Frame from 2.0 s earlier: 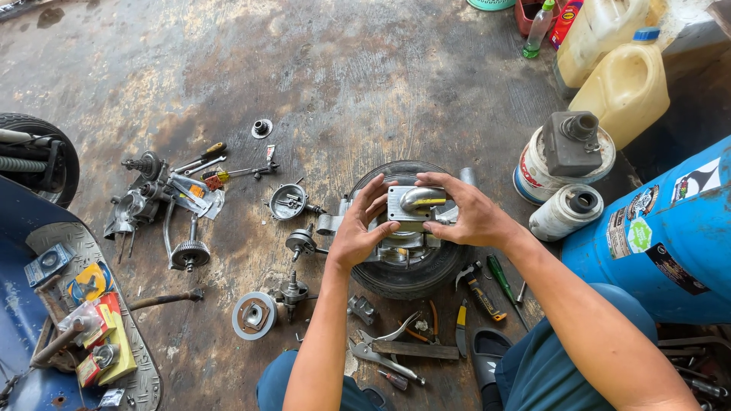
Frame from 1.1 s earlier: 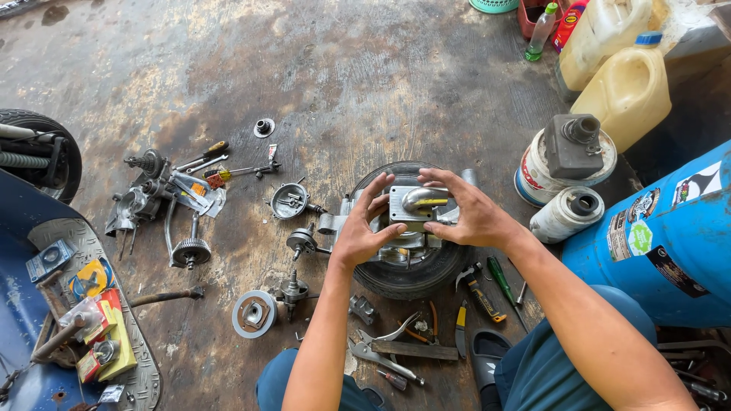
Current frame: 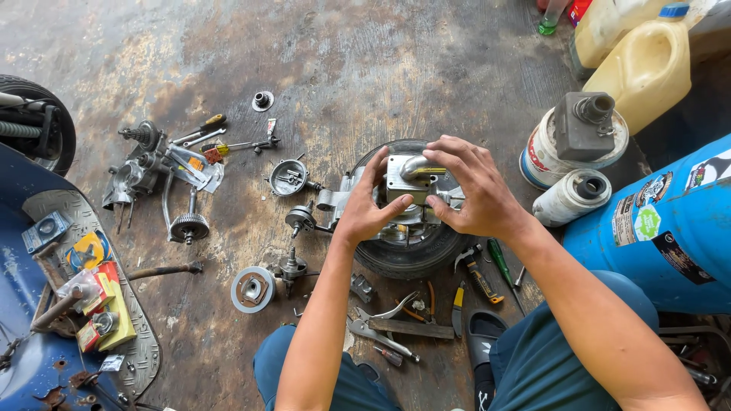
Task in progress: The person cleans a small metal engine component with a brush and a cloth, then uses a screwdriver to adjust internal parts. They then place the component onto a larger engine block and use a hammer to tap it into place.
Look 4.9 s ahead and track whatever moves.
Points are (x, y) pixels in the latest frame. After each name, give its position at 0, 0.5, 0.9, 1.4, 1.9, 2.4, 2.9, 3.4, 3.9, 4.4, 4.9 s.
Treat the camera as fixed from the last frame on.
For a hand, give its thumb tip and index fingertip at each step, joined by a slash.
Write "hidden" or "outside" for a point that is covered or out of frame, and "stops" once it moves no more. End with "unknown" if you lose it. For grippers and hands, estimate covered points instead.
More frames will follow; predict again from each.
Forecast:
metal intake housing with curved chrome pipe: (411, 176) (416, 180) (418, 193) (423, 234) (423, 248) (425, 247) (421, 247) (438, 249) (436, 243) (430, 237) (421, 237)
left hand: (411, 200)/(386, 147) (414, 204)/(388, 148) (419, 221)/(390, 159) (417, 260)/(410, 200) (420, 272)/(413, 218) (421, 269)/(415, 216) (418, 272)/(415, 220) (428, 276)/(422, 220) (425, 272)/(420, 217) (415, 266)/(412, 216) (413, 264)/(410, 211)
right hand: (429, 198)/(423, 150) (428, 196)/(424, 149) (429, 215)/(419, 176) (439, 257)/(423, 212) (438, 274)/(423, 222) (436, 267)/(425, 222) (426, 279)/(414, 237) (318, 301)/(322, 296) (321, 299)/(321, 296) (411, 332)/(397, 326) (426, 226)/(426, 220)

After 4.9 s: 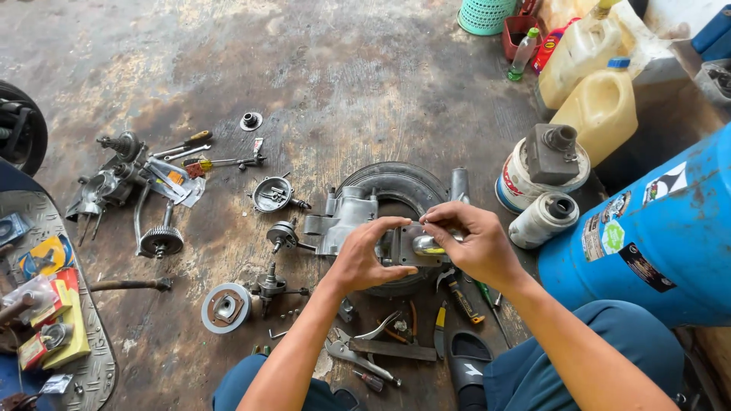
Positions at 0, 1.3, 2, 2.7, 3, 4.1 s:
metal intake housing with curved chrome pipe: (420, 244) (407, 248) (401, 241) (398, 244) (397, 248) (431, 246)
small steel bolt: (417, 224) (402, 228) hidden hidden hidden hidden
right hand: (429, 229)/(430, 223) (408, 229)/(412, 230) (403, 221)/(413, 224) (400, 219)/(416, 223) (393, 223)/(413, 226) (324, 335)/(324, 329)

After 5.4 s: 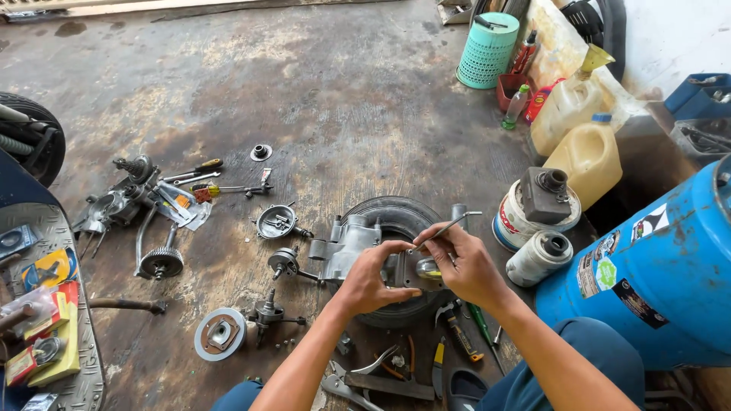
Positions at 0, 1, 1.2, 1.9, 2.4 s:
L-shaped steel hex key: (447, 227) (430, 231) (427, 234) (426, 236) (419, 246)
right hand: (427, 241)/(423, 236) (418, 241)/(421, 227) (429, 236)/(439, 205) (434, 235)/(444, 234) (424, 223)/(444, 247)

